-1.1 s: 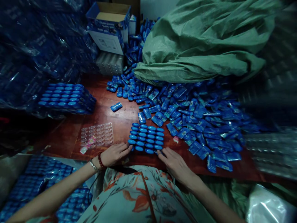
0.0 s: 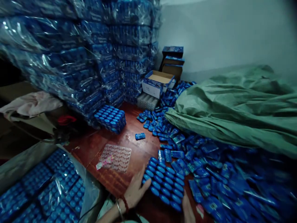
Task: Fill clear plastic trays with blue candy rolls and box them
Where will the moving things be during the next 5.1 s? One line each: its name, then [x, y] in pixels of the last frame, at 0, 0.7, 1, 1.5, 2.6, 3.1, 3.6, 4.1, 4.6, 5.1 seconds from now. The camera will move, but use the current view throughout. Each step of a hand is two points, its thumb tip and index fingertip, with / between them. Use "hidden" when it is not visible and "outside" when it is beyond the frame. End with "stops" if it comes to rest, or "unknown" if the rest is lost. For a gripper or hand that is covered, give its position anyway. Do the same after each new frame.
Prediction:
tray filled with blue candy rolls: [164, 182] [109, 108] stops
clear plastic tray: [116, 158] [116, 158] [116, 158] [116, 158] [116, 158] [125, 160] [125, 156] [124, 158] [131, 170] [133, 172]
blue candy roll: [140, 136] [140, 136] [140, 136] [140, 136] [159, 176] [154, 166] stops
left hand: [149, 177]/[145, 163] [98, 105]/[92, 99] [98, 121]/[95, 113] [146, 116]/[146, 111] [145, 166]/[148, 162] [127, 172]/[131, 161] [144, 155]/[143, 148] [150, 165]/[148, 156] [133, 171]/[132, 158] [129, 172]/[125, 152]
right hand: [177, 204]/[179, 183] [116, 113]/[121, 107] [133, 117]/[132, 114] [148, 122]/[151, 116] [189, 192]/[188, 179] [157, 191]/[152, 177] [165, 193]/[160, 184] [168, 193]/[164, 183] [164, 189]/[155, 175] [151, 192]/[152, 178]

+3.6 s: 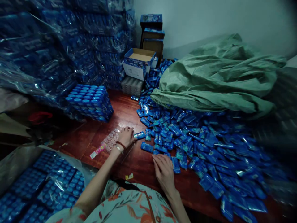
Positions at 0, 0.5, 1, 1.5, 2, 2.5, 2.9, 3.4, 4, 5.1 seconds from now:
clear plastic tray: [117, 141] [115, 143] [124, 152] [126, 152] [139, 162] [141, 166] [145, 165] stops
blue candy roll: [139, 136] [139, 136] [139, 136] [139, 136] [139, 136] [139, 136] [144, 139] [131, 139] [138, 150] [142, 157]
blue candy roll: hidden hidden hidden hidden [151, 150] [151, 150] [149, 149] [161, 146] [148, 158] [148, 160]
left hand: [136, 137]/[134, 130] [142, 143]/[139, 136] [127, 152]/[124, 141] [123, 154]/[116, 138] [127, 159]/[123, 159] [124, 165]/[133, 163] [144, 142]/[146, 135] [131, 139]/[129, 135] [135, 152]/[135, 149] [134, 161]/[141, 155]
right hand: [156, 161]/[152, 155] [159, 161]/[155, 154] [156, 159]/[147, 150] [145, 164]/[145, 153] [149, 161]/[148, 154] [159, 188]/[150, 178] [153, 156]/[150, 149] [156, 148]/[158, 143] [157, 167]/[148, 157] [154, 165]/[148, 157]

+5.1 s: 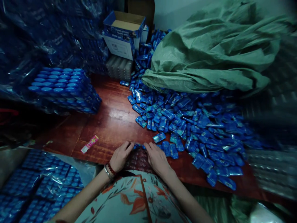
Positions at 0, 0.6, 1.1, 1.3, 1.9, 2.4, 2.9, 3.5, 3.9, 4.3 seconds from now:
clear plastic tray: [138, 159] [138, 159] [138, 159] [138, 159] [138, 159] [138, 159] [138, 159] [144, 149] [146, 142] [146, 142]
blue candy roll: [136, 146] [140, 139] [143, 133] stops
blue candy roll: [143, 147] [147, 142] [151, 135] stops
blue candy roll: hidden hidden hidden [138, 121] [126, 124] [141, 141] [143, 140] [146, 136] stops
blue candy roll: [159, 138] [159, 138] [158, 136] [158, 136] [166, 146] [148, 143] [148, 143] [152, 136] stops
blue candy roll: hidden hidden hidden hidden hidden hidden hidden hidden [177, 159] [173, 153]
left hand: [129, 150]/[136, 144] [138, 138]/[142, 135] [140, 131]/[141, 126] [141, 124]/[139, 120] [125, 125]/[124, 122] [134, 144]/[140, 140] [138, 145]/[145, 142] [141, 149]/[138, 133] [152, 159]/[154, 147] [163, 164]/[168, 155]
right hand: [150, 152]/[143, 144] [149, 144]/[147, 135] [163, 137]/[162, 131] [160, 137]/[162, 131] [166, 148]/[165, 141] [152, 148]/[146, 144] [150, 149]/[145, 140] [161, 164]/[161, 151] [172, 163]/[178, 151] [172, 155]/[169, 145]

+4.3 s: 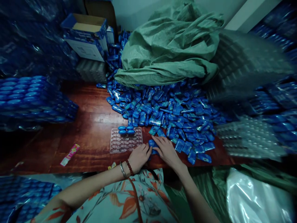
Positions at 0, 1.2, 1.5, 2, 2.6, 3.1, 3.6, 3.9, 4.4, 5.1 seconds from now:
blue candy roll: [149, 149] [115, 139] [117, 138] [122, 137] [124, 136] stops
blue candy roll: [155, 144] [149, 141] [130, 137] [130, 137] [132, 136] stops
blue candy roll: hidden hidden [152, 131] [152, 131] [154, 131] [154, 143] [122, 142] stops
blue candy roll: hidden [160, 152] [160, 152] [160, 152] [160, 152] [162, 149] [132, 142] stops
blue candy roll: hidden hidden hidden hidden hidden hidden hidden hidden [126, 121] [109, 135]
blue candy roll: hidden hidden hidden hidden hidden hidden hidden [141, 119] [142, 119] [151, 137]
left hand: [147, 156]/[151, 147] [115, 142]/[119, 137] [114, 142]/[120, 136] [120, 142]/[127, 138] [155, 137]/[152, 131] [149, 144]/[153, 139] [118, 148]/[124, 141] [125, 148]/[130, 143] [130, 124]/[126, 118] [108, 136]/[107, 128]
right hand: [154, 146]/[151, 137] [149, 141]/[149, 136] [139, 140]/[134, 137] [129, 142]/[126, 141] [162, 151]/[165, 147] [162, 150]/[161, 147] [140, 144]/[134, 142] [132, 145]/[130, 144] [143, 120]/[143, 115] [152, 134]/[154, 128]

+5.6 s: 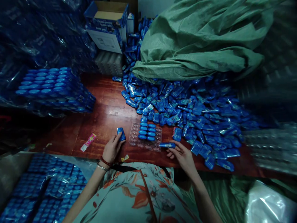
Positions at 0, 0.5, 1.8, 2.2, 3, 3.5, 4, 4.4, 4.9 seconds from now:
blue candy roll: [121, 134] [121, 135] [143, 139] stops
blue candy roll: [167, 145] [154, 144] [152, 142] stops
blue candy roll: hidden hidden hidden [144, 110] [137, 113] [121, 127] [138, 148] [143, 149] [142, 146]
blue candy roll: hidden hidden [156, 116] [152, 114] [168, 146] [154, 151] [151, 151] [151, 151] [150, 148]
left hand: [123, 140]/[122, 134] [123, 139]/[122, 129] [138, 125]/[137, 128] [140, 116]/[147, 116] [132, 118]/[141, 116] [119, 134]/[122, 127] [133, 158]/[139, 147] [141, 162]/[145, 149] [137, 151]/[145, 145]
right hand: [169, 147]/[168, 141] [156, 147]/[154, 141] [158, 121]/[156, 120] [149, 116]/[151, 110] [169, 151]/[170, 141] [157, 158]/[156, 151] [160, 160]/[150, 150] [160, 158]/[150, 150] [159, 151]/[154, 142]

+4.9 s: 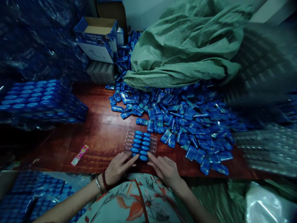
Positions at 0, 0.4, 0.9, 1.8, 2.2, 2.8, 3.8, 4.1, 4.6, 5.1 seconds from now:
blue candy roll: hidden [134, 115] [123, 128] [129, 132] [131, 132] [128, 133] stops
blue candy roll: [150, 126] [150, 126] [151, 130] [155, 140] [154, 137] stops
blue candy roll: hidden hidden hidden hidden hidden hidden [120, 138] [125, 138] [128, 140] [127, 140]
left hand: [131, 162]/[138, 154] [139, 123]/[143, 118] [123, 127]/[125, 122] [125, 134]/[129, 129] [127, 134]/[130, 134] [127, 132]/[131, 126] [116, 141]/[117, 136] [120, 141]/[126, 136] [127, 147]/[130, 145] [124, 143]/[131, 137]
right hand: [153, 160]/[147, 151] [152, 129]/[148, 123] [147, 129]/[145, 129] [161, 145]/[155, 138] [160, 141]/[152, 136] [155, 136]/[152, 133] [160, 148]/[156, 142] [162, 148]/[152, 142] [157, 145]/[150, 143] [159, 145]/[151, 140]

